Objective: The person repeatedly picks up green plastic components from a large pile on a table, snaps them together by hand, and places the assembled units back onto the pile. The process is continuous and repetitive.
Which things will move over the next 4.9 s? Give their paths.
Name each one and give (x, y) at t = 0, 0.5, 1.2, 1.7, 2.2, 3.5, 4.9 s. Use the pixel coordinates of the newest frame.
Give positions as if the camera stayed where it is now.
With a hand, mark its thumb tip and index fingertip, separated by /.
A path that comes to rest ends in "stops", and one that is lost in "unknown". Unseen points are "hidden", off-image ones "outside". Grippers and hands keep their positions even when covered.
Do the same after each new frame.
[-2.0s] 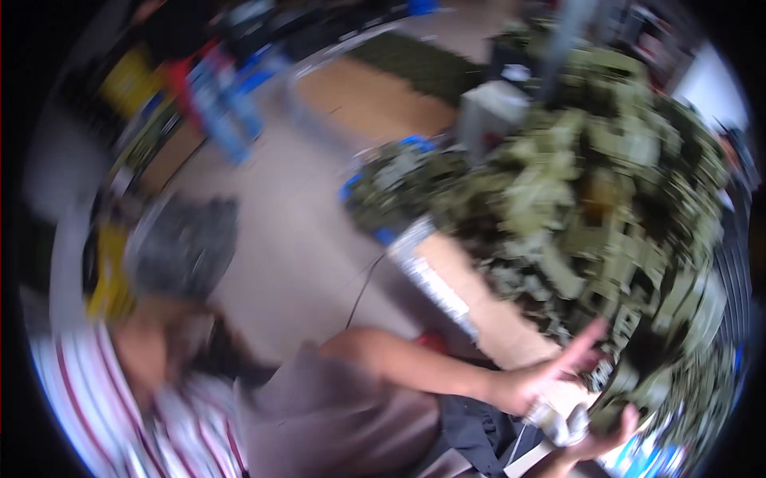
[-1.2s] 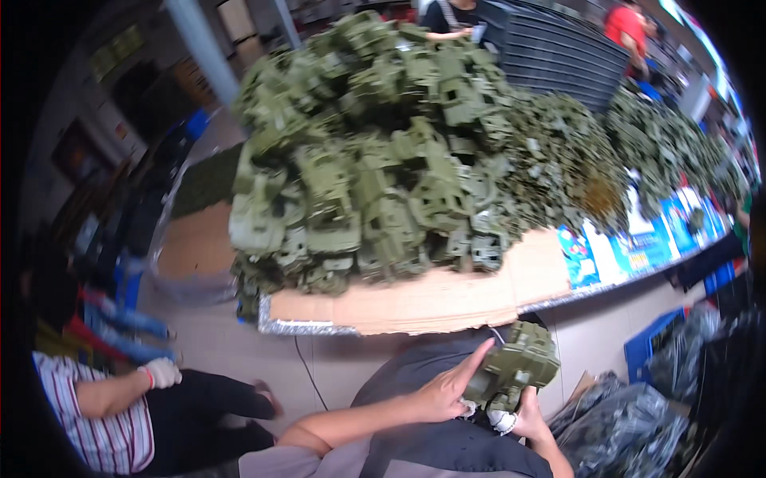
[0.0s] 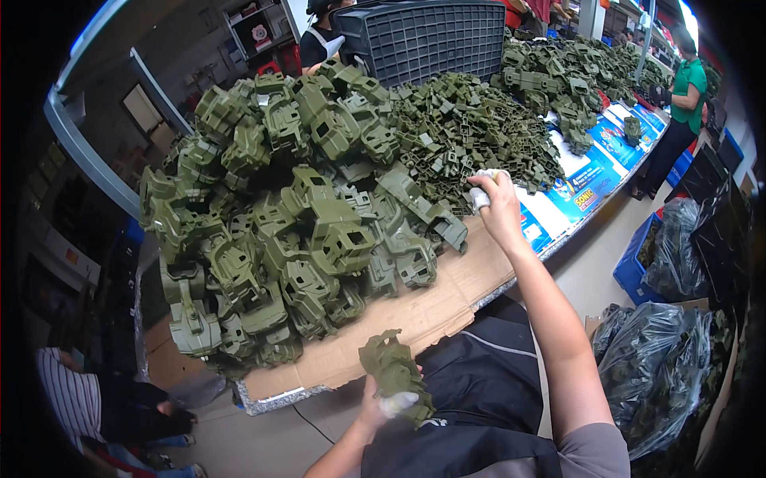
green plastic toy vehicle half shell: (395, 376) (390, 367) (421, 387) (443, 392) (418, 402) (448, 414) (425, 381)
left hand: (408, 387)/(408, 364) (389, 374)/(396, 342) (438, 397)/(433, 356) (458, 409)/(462, 370) (416, 392)/(427, 373) (445, 391)/(455, 388) (423, 388)/(424, 354)
right hand: (471, 195)/(470, 182) (481, 197)/(481, 185) (472, 368)/(453, 358) (490, 378)/(481, 361) (469, 220)/(462, 200) (480, 437)/(468, 434) (460, 226)/(455, 203)

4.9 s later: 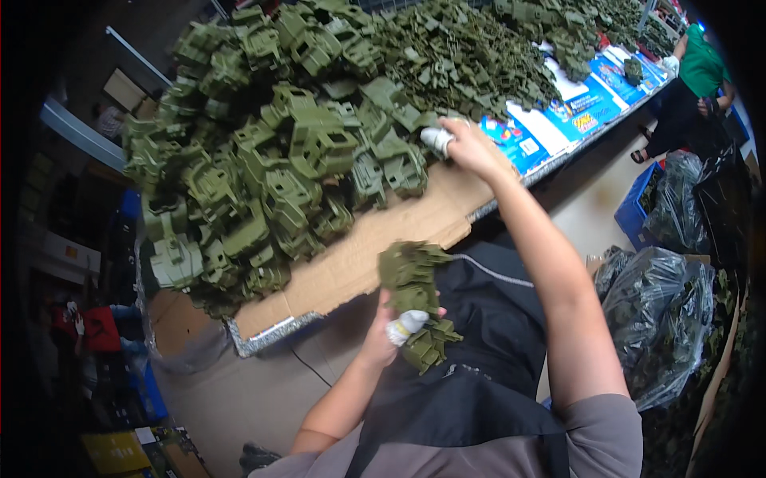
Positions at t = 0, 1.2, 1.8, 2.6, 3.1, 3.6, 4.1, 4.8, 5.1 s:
green plastic toy vehicle half shell: (416, 305) (409, 279) (459, 341) (407, 358) (378, 353) (382, 353) (421, 341) stops
green plastic toy vehicle half shell: (409, 114) (425, 268) (468, 329) (406, 347) (375, 341) (368, 339) (416, 328) (408, 331) (409, 334)
left hand: (415, 311)/(414, 276) (421, 284)/(410, 260) (463, 364)/(484, 317) (413, 362)/(436, 330) (384, 357)/(393, 325) (362, 374)/(353, 333) (404, 372)/(386, 333) (417, 364)/(407, 320) (421, 364)/(411, 321)
right hand: (444, 140)/(438, 118) (468, 335)/(479, 288) (495, 355)/(495, 317) (460, 361)/(445, 333) (420, 345)/(399, 329) (423, 340)/(405, 318) (404, 353)/(375, 329) (427, 353)/(395, 313) (430, 349)/(396, 315)

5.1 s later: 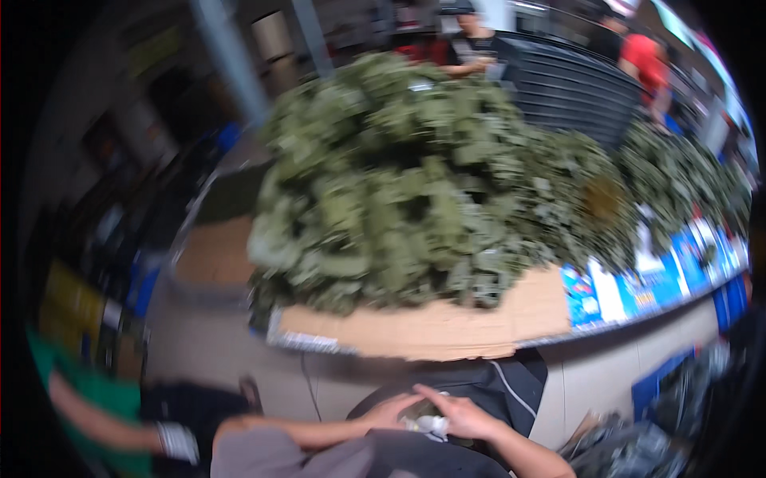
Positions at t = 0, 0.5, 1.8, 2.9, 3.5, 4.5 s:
green plastic toy vehicle half shell: (424, 411) (433, 419) (439, 411) (525, 414) (672, 287) hidden
green plastic toy vehicle half shell: (424, 405) (432, 414) (448, 406) (534, 404) (678, 283) hidden
left hand: (413, 431)/(428, 395) (424, 435)/(435, 402) (413, 433)/(411, 369) (488, 426)/(513, 377) (482, 396)/(496, 356) (434, 398)/(442, 368)
right hand: (430, 424)/(423, 385) (447, 423)/(424, 396) (447, 416)/(448, 372) (538, 447)/(570, 414) (683, 297)/(678, 290) (391, 85)/(406, 40)

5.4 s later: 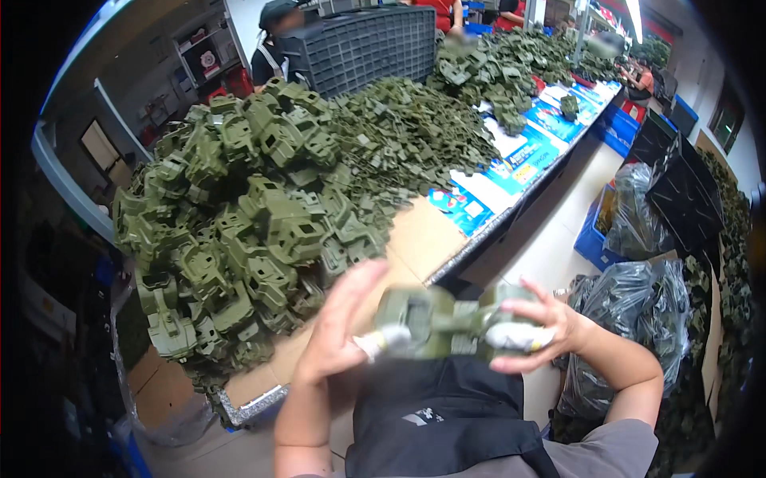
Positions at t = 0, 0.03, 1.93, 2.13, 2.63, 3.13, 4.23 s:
green plastic toy vehicle half shell: (452, 332) (453, 348) (368, 352) (399, 344) (415, 395) (414, 398) (408, 377)
green plastic toy vehicle half shell: (452, 311) (453, 326) hidden hidden (422, 224) stops
left hand: (400, 329)/(364, 250) (406, 353)/(393, 277) (390, 348)/(369, 315) (420, 338)/(410, 314) (413, 389)/(425, 378) (427, 395)/(436, 380) (402, 375)/(423, 374)

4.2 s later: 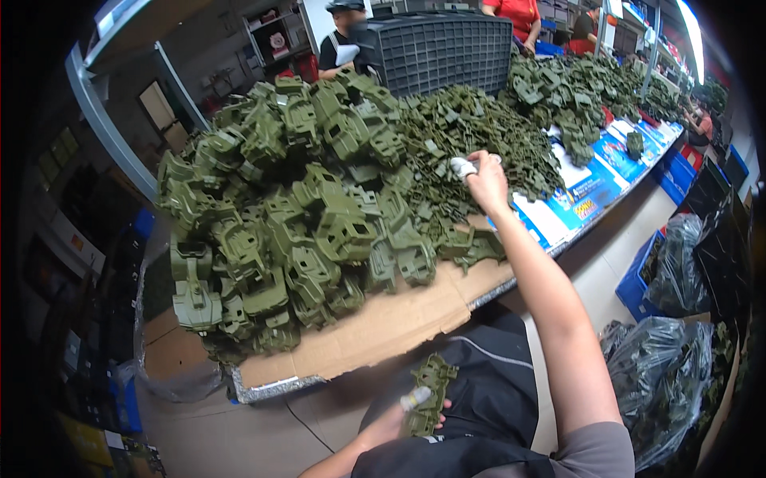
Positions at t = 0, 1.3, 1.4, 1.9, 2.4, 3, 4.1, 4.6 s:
green plastic toy vehicle half shell: (429, 394) (446, 406) (445, 407) (442, 407) (437, 386) (427, 333) (410, 370) (451, 422)
green plastic toy vehicle half shell: (469, 245) (469, 245) (469, 245) (469, 245) (469, 245) (437, 320) (422, 361) (457, 412)
left hand: (424, 392)/(443, 395) (442, 391)/(451, 390) (443, 392)/(452, 391) (439, 392)/(441, 388) (436, 382)/(446, 373) (434, 348)/(411, 315) (428, 374)/(417, 342) (456, 433)/(488, 389)
right hand: (463, 167)/(473, 160) (478, 437)/(468, 427) (478, 437)/(464, 429) (465, 435)/(448, 431) (514, 259)/(502, 219) (452, 371)/(473, 325) (466, 402)/(465, 358) (485, 434)/(481, 404)

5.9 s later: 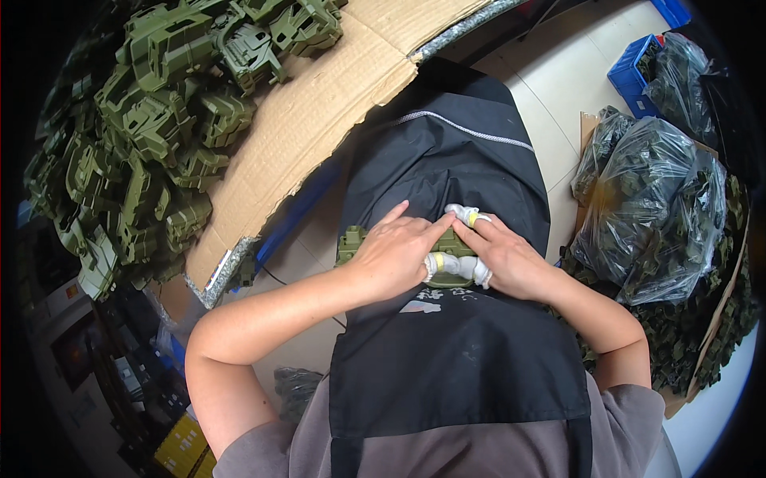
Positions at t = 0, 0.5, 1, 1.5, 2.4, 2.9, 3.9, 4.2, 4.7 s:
green plastic toy vehicle half shell: (413, 261) (415, 253) (438, 235) (428, 233) (457, 222) (472, 233) hidden hidden hidden
green plastic toy vehicle half shell: (413, 245) (415, 236) (437, 221) (439, 220) (454, 202) (466, 215) hidden hidden hidden
left hand: (412, 257)/(452, 211) (424, 260)/(441, 192) (399, 265)/(389, 210) (388, 262)/(381, 210) (448, 244)/(444, 173) (443, 271)/(428, 194) unknown
right hand: (479, 261)/(457, 222) (475, 250)/(457, 215) (411, 255)/(385, 205) (405, 254)/(379, 204) (476, 233)/(453, 154) (516, 237)/(520, 186) unknown

